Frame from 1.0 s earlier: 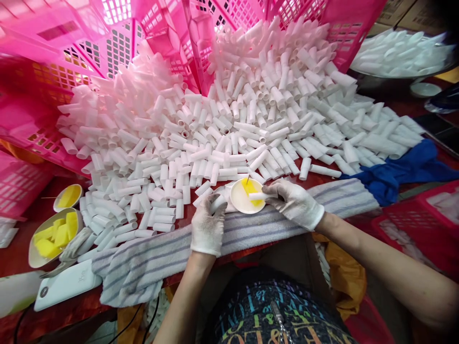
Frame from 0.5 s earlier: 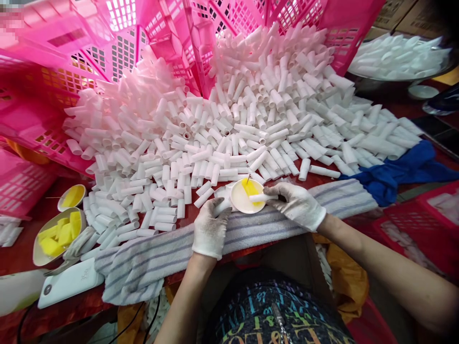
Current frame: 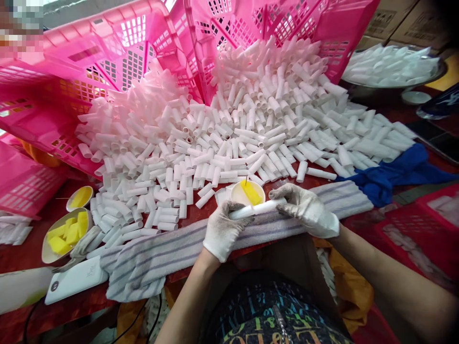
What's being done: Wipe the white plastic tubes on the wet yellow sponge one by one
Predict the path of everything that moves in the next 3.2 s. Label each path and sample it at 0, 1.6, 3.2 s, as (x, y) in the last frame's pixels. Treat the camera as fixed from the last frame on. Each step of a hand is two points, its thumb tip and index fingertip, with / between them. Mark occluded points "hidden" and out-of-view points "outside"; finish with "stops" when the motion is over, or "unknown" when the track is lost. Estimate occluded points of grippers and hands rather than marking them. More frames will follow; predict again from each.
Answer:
left hand: (254, 216)/(242, 209) (189, 194)/(185, 185) (197, 203)/(197, 198)

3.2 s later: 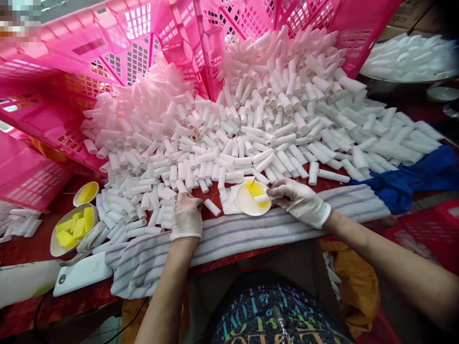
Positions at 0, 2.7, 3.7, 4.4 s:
white plastic tube: (313, 173) hidden (261, 194) (265, 198)
white plastic tube: hidden (224, 203) (229, 194) (229, 194)
left hand: (201, 203)/(201, 197) (223, 205)/(220, 198) (229, 199)/(228, 188) (230, 198)/(228, 189)

